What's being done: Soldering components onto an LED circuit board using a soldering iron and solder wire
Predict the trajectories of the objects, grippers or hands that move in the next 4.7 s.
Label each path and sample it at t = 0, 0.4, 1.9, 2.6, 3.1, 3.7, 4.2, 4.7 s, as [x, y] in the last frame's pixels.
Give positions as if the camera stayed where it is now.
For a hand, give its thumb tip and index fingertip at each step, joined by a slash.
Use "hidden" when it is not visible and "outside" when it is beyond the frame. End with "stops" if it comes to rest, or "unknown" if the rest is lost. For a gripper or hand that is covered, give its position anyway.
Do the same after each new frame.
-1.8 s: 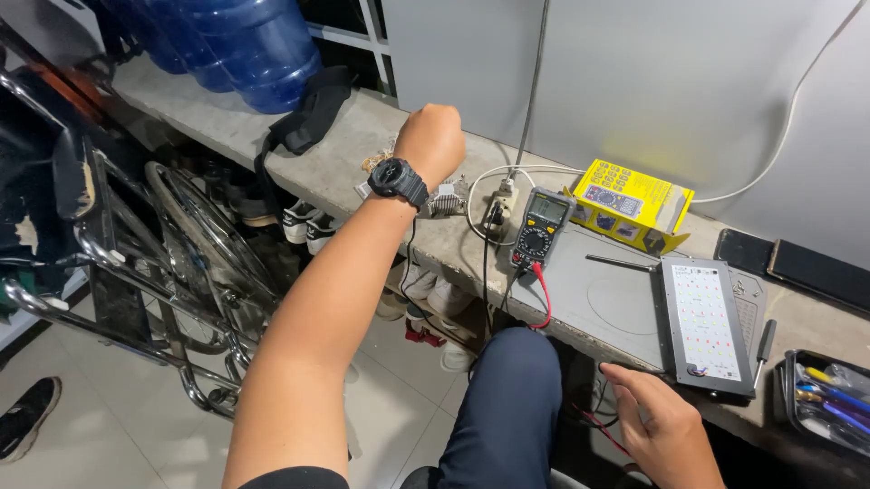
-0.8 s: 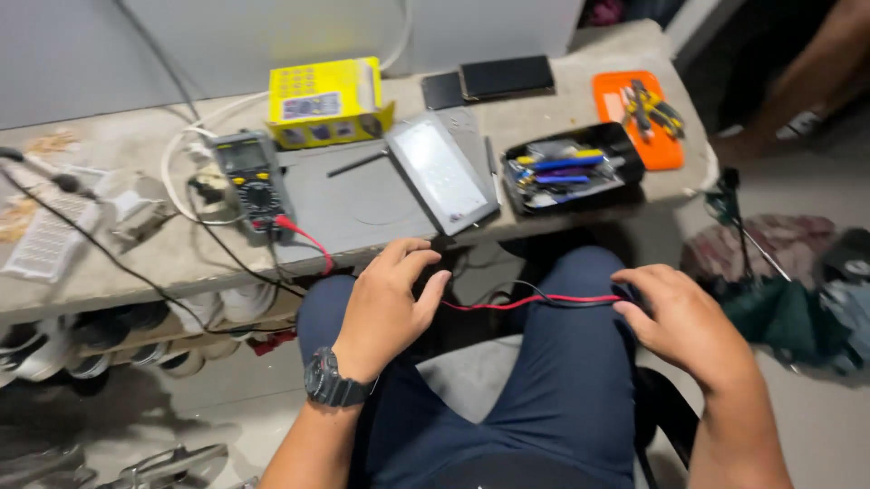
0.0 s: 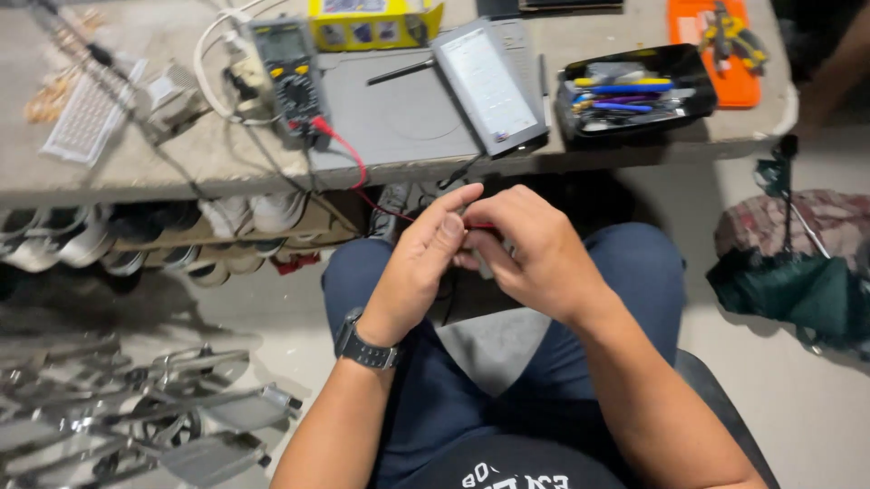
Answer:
red and black multimeter test leads: [455, 231] [313, 274] [359, 318] stops
left hand: [457, 217]/[479, 188] [325, 265]/[329, 264] [682, 461]/[667, 405] outside outside outside outside unknown
right hand: [471, 231]/[461, 217] [472, 292]/[457, 281] [784, 401]/[768, 384] outside outside unknown

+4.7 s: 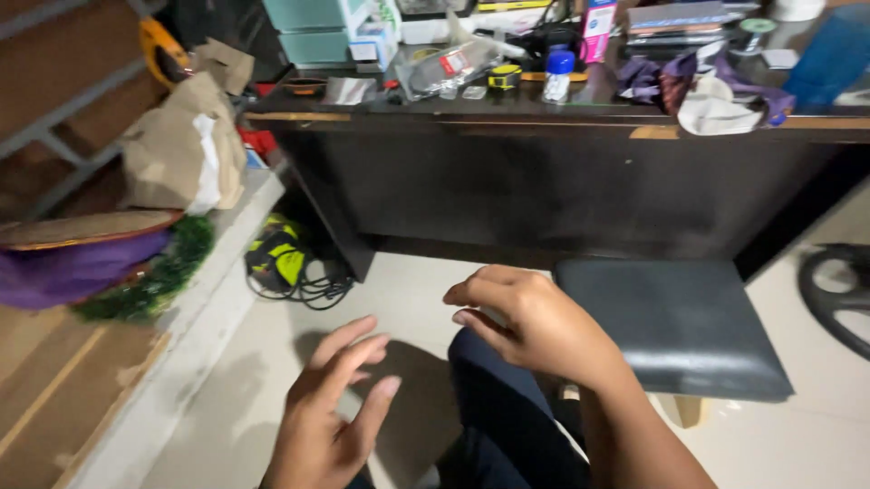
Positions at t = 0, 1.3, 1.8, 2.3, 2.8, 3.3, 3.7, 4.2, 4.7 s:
solder wire spool with green label: [754, 34] hidden hidden [629, 30] outside hidden hidden hidden hidden
right hand: [460, 316]/[451, 306] [710, 59]/[727, 46] [709, 43]/[711, 44] [595, 78]/[608, 76] outside outside outside unknown

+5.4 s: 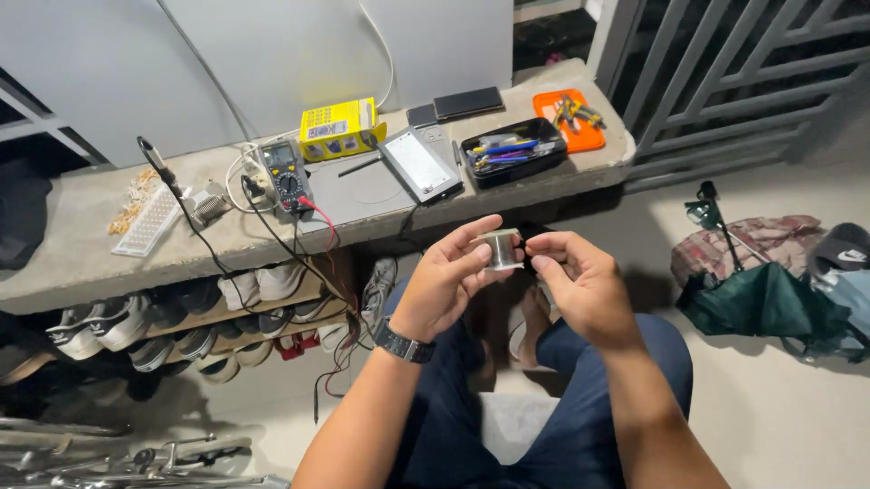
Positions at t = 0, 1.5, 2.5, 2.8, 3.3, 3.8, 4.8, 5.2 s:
solder wire spool with green label: [500, 250] [385, 169] [404, 178] [407, 183] [413, 190] [378, 195] [361, 183] [357, 184]
left hand: [493, 249]/[499, 216] [381, 173]/[376, 152] [405, 183]/[396, 156] [416, 194]/[403, 163] [421, 205]/[412, 173] [394, 191]/[377, 175] [365, 193]/[361, 159] [369, 187]/[359, 165]
right hand: [534, 261]/[524, 244] [402, 162]/[395, 156] [416, 192]/[423, 170] [417, 195]/[419, 174] [421, 195]/[420, 195] [417, 185]/[420, 188] [402, 184]/[405, 183] [405, 179]/[407, 179]

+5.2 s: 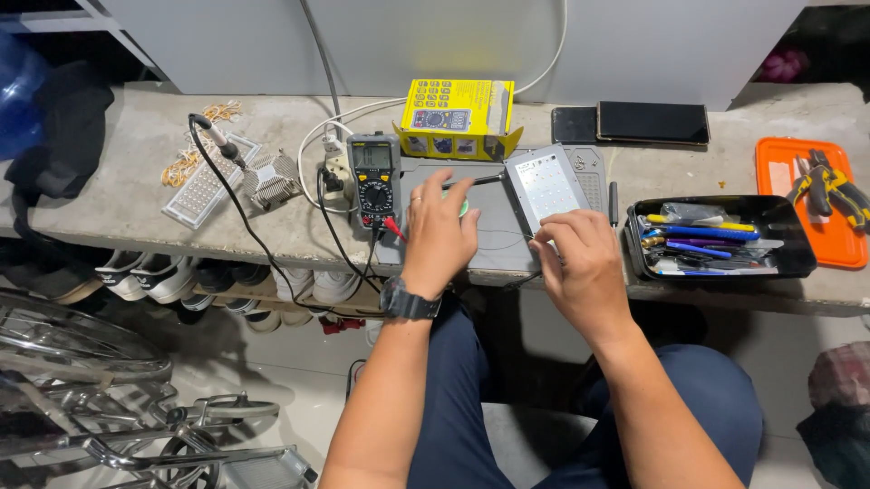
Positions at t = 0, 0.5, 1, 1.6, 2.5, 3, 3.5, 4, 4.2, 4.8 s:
white and black soldering iron: [226, 148] [226, 148] [226, 148] [233, 128] [640, 242] [661, 251] [678, 234] [600, 258] [585, 260] [593, 257]
white LED circuit board in black housing: [548, 193] [548, 193] [548, 193] [548, 193] [548, 193] [548, 193] [558, 218] [542, 211] [537, 212] [533, 214]
left hand: [475, 216]/[471, 184] [489, 231]/[500, 206] [419, 220]/[429, 212] [392, 213]/[393, 206] [559, 415]/[585, 387] [531, 270]/[537, 263] [569, 282]/[545, 230] [550, 283]/[533, 215] [547, 272]/[526, 214] [521, 241]/[519, 227]
right hand: [535, 238]/[539, 241] [522, 238]/[523, 241] [291, 177]/[275, 141] [231, 143]/[223, 129] [641, 250]/[643, 230] [632, 257]/[637, 254] [645, 241]/[648, 232] [580, 267]/[577, 256] [565, 272]/[563, 261] [566, 270]/[570, 258]

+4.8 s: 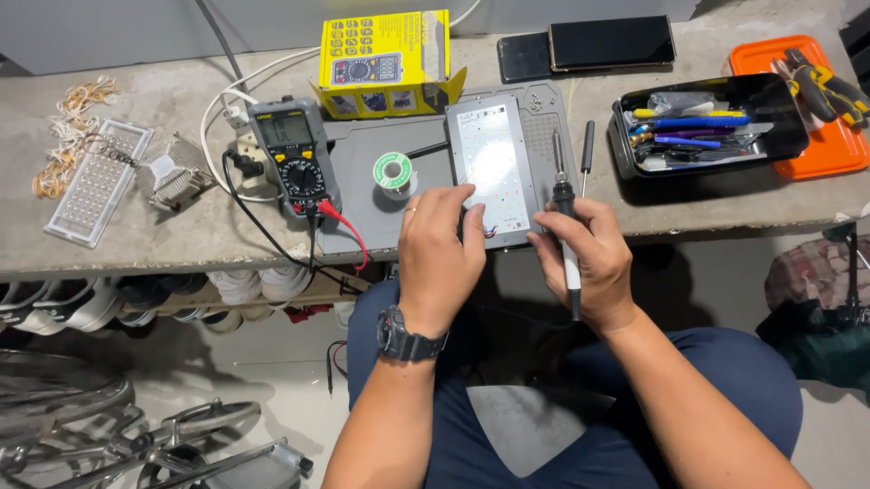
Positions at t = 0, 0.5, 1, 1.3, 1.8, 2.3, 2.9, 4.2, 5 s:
white and black soldering iron: [565, 211] [636, 210] [705, 204] [723, 211] [690, 225] [692, 216] [689, 218] [626, 224] [622, 225]
left hand: [482, 205]/[477, 188] [638, 344]/[611, 342] [589, 328]/[608, 321] [543, 320]/[543, 315] [507, 333]/[515, 316] [516, 344]/[521, 322] [524, 346]/[529, 319] [480, 198]/[488, 198] [494, 214]/[503, 206]
right hand: [536, 229]/[540, 216] [604, 222]/[596, 214] [666, 216]/[655, 195] [689, 227]/[667, 227] [705, 192]/[668, 199] [707, 180]/[674, 196] [688, 194]/[681, 194] [608, 215]/[615, 203] [613, 226]/[617, 214]

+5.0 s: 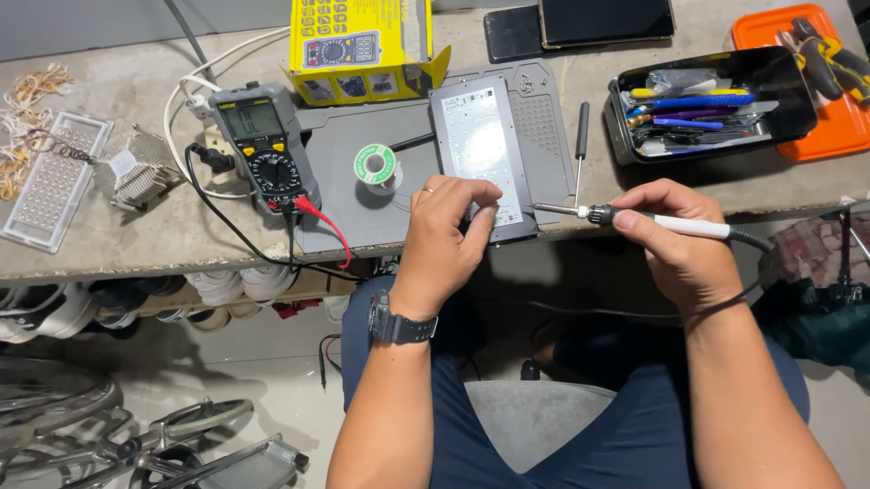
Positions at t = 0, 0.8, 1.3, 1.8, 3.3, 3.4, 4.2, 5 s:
white and black soldering iron: [625, 219] [553, 204] [580, 190] [572, 191] [543, 224] [555, 218] [560, 214] [638, 191]
white LED circuit board in black housing: [483, 160] [478, 158] [489, 145] [484, 143] [489, 134] [491, 134] [485, 151] [484, 152]
left hand: [489, 211]/[498, 202] [463, 187]/[460, 172] [451, 178]/[445, 167] [441, 171]/[440, 162] [434, 182]/[441, 159] [435, 183]/[441, 160] [458, 196]/[457, 171] [478, 201]/[488, 187]
right hand: [615, 219]/[619, 206] [510, 239]/[525, 198] [527, 217]/[554, 188] [518, 209]/[547, 184] [498, 242]/[516, 231] [507, 237]/[528, 221] [526, 227]/[535, 207] [650, 185]/[636, 175]

